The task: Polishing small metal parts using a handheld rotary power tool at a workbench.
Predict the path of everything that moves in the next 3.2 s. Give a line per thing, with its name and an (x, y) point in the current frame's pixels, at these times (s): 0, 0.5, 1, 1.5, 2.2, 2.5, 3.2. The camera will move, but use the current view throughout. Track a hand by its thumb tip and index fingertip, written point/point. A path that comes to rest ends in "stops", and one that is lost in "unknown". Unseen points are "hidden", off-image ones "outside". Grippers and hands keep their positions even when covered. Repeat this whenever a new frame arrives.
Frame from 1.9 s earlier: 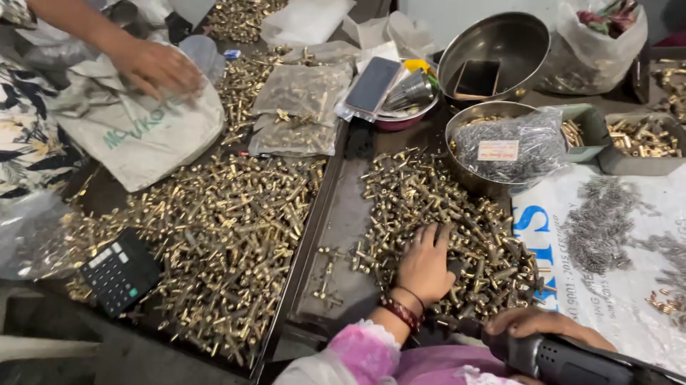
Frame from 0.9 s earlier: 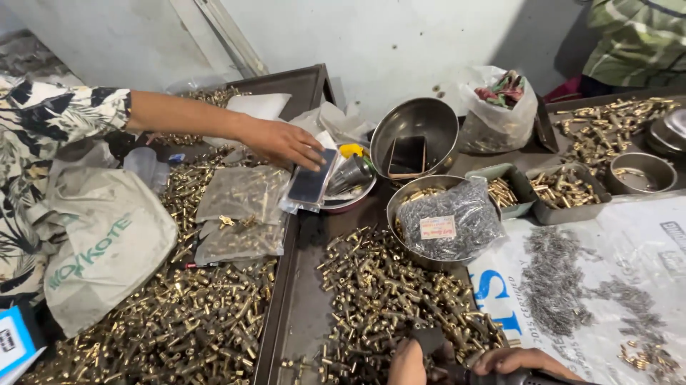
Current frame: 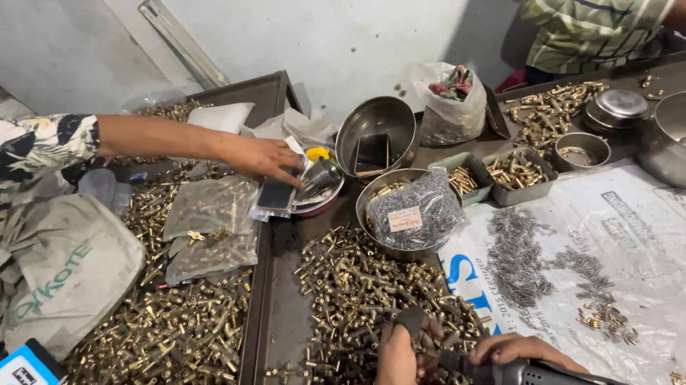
black and grey rotary power tool: (547, 376) (528, 358) (514, 353) (527, 361) (554, 378) (565, 384) (567, 360)
small brass fitting: (426, 348) hidden hidden hidden (418, 347) (410, 355) (400, 373)
left hand: (414, 309)/(434, 334) (413, 309)/(430, 330) (405, 307)/(422, 329) (405, 311)/(422, 328) (408, 317)/(429, 338) (399, 320)/(426, 343) (381, 332)/(417, 341)
right hand: (545, 368)/(499, 359) (536, 354)/(488, 347) (518, 351)/(487, 347) (492, 365)/(483, 368) outside/(491, 351) outside/(495, 353) (523, 374)/(497, 336)

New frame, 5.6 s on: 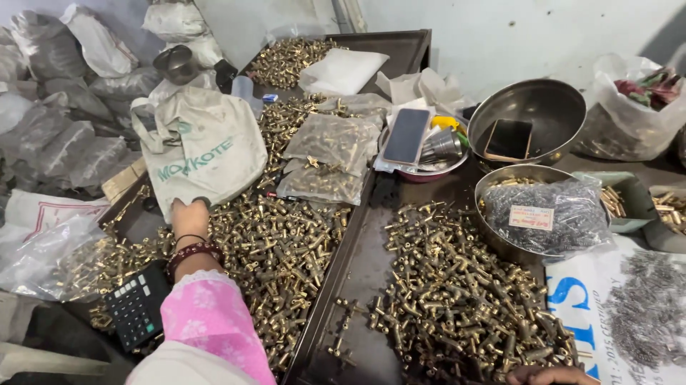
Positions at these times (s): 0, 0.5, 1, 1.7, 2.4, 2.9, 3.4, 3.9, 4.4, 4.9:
black and grey rotary power tool: hidden hidden (551, 380) outside outside outside outside outside outside outside
small brass fitting: hidden hidden hidden hidden hidden hidden hidden (503, 342) (512, 350) (493, 366)
left hand: (199, 203)/(181, 200) (202, 203)/(188, 200) (193, 206)/(183, 203) (240, 202)/(235, 199) (393, 237)/(389, 231) (403, 273)/(415, 278) (258, 217)/(263, 224) (502, 305)/(530, 343) (509, 309)/(541, 338) (488, 322)/(515, 340)

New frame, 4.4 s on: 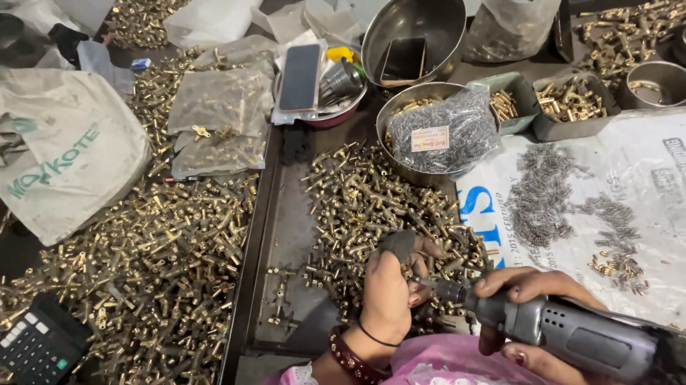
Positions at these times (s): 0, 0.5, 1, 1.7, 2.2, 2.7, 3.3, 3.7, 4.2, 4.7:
black and grey rotary power tool: (584, 337) (564, 357) (511, 353) (514, 318) (532, 342) (538, 327) (515, 330) (519, 333) (533, 332) (532, 316)
small brass fitting: (409, 273) (393, 293) hidden hidden hidden hidden hidden hidden hidden hidden
small brass fitting: hidden hidden hidden (320, 256) (372, 293) (383, 298) hidden hidden hidden hidden
small brass fitting: hidden hidden hidden hidden hidden hidden hidden (327, 276) (368, 287) (367, 286)
left hand: (402, 236)/(432, 255) (384, 254)/(409, 263) (302, 236)/(295, 231) (314, 240)/(328, 241) (367, 261)/(389, 293) (371, 264)/(393, 279) (310, 268)/(303, 258) (318, 260)/(319, 246) (357, 256)/(380, 280) (352, 250)/(381, 266)
right hand: (508, 349)/(512, 298) (490, 371)/(490, 318) (454, 365)/(452, 323) (459, 333)/(459, 290) (476, 364)/(472, 303) (484, 350)/(476, 295) (456, 349)/(454, 306) (457, 350)/(455, 299) (471, 353)/(468, 299) (471, 342)/(468, 289)

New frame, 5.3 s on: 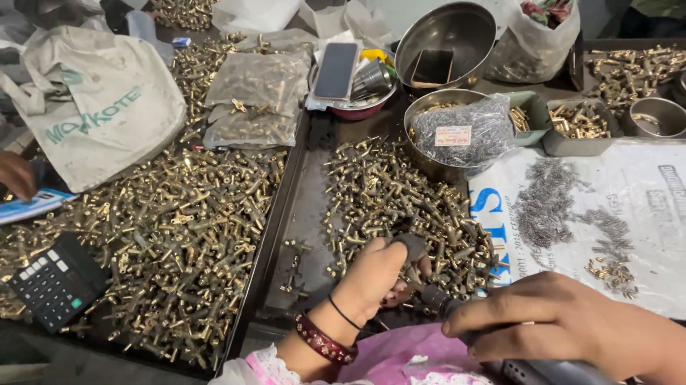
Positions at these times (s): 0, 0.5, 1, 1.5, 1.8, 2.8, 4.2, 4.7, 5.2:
black and grey rotary power tool: (536, 361) (532, 342) (544, 313) (544, 296) (558, 329) (562, 302) (576, 315) (588, 329) (570, 276)
left hand: (408, 247)/(422, 269) (370, 256)/(374, 263) (326, 223)/(320, 208) (392, 236)/(401, 252) (397, 235)/(415, 264) (380, 240)/(399, 242) (408, 235)/(430, 266) (413, 234)/(439, 253) (404, 234)/(428, 249)
right hand: (526, 373)/(478, 351) (518, 358)/(486, 336) (526, 311)/(501, 299) (479, 310)/(480, 270) (487, 345)/(492, 299) (499, 324)/(499, 278) (509, 332)/(511, 285) (512, 342)/(515, 294) (527, 295)/(508, 254)

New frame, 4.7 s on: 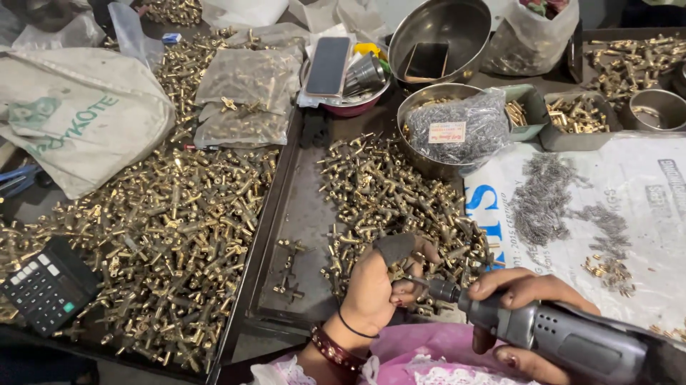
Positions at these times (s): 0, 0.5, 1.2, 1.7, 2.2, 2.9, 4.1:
black and grey rotary power tool: (579, 339) (562, 282) (551, 324) (519, 335) (522, 301) (554, 313) (496, 314)
small brass fitting: hidden hidden hidden hidden (369, 263) (388, 273) hidden
left hand: (403, 238)/(430, 257) (394, 238)/(419, 253) (274, 220)/(264, 212) (331, 254)/(332, 241) (356, 240)/(368, 251) (383, 235)/(415, 256) (313, 252)/(302, 251)
right hand: (502, 350)/(505, 301) (518, 301)/(500, 258) (486, 341)/(487, 297) (452, 341)/(453, 304) (459, 316)/(462, 273) (495, 329)/(492, 277) (445, 337)/(441, 295)

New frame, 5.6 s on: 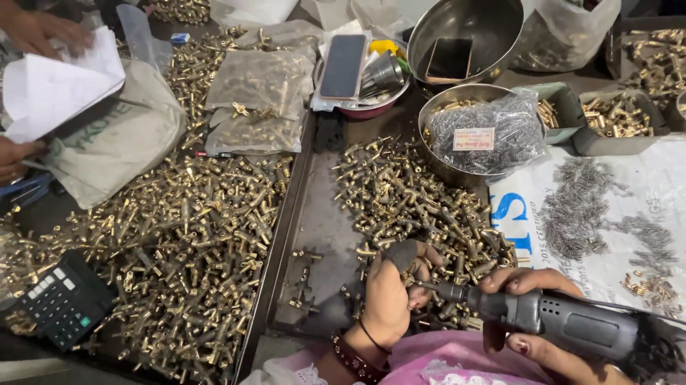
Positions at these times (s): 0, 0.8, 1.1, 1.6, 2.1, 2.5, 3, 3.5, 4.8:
black and grey rotary power tool: (579, 323) (593, 350) (591, 348) (591, 362) (602, 348) (587, 335) (549, 352) (555, 339) (577, 306)
small brass fitting: (411, 277) (406, 289) (414, 291) (413, 291) (412, 300) hidden hidden hidden hidden
small brass fitting: hidden hidden hidden hidden hidden hidden hidden (331, 249) (416, 314)
left hand: (406, 242)/(430, 262) (400, 248)/(432, 273) (412, 252)/(441, 272) (407, 262)/(432, 264) (401, 276)/(424, 272) (363, 267)/(370, 271) (352, 262)/(353, 237) (335, 252)/(341, 242) (409, 285)/(435, 288)
right hand: (516, 343)/(513, 294) (525, 364)/(518, 313) (520, 363)/(519, 313) (517, 373)/(521, 325) (524, 368)/(517, 316) (518, 355)/(509, 303) (485, 370)/(481, 326) (489, 350)/(490, 309) (540, 324)/(513, 281)

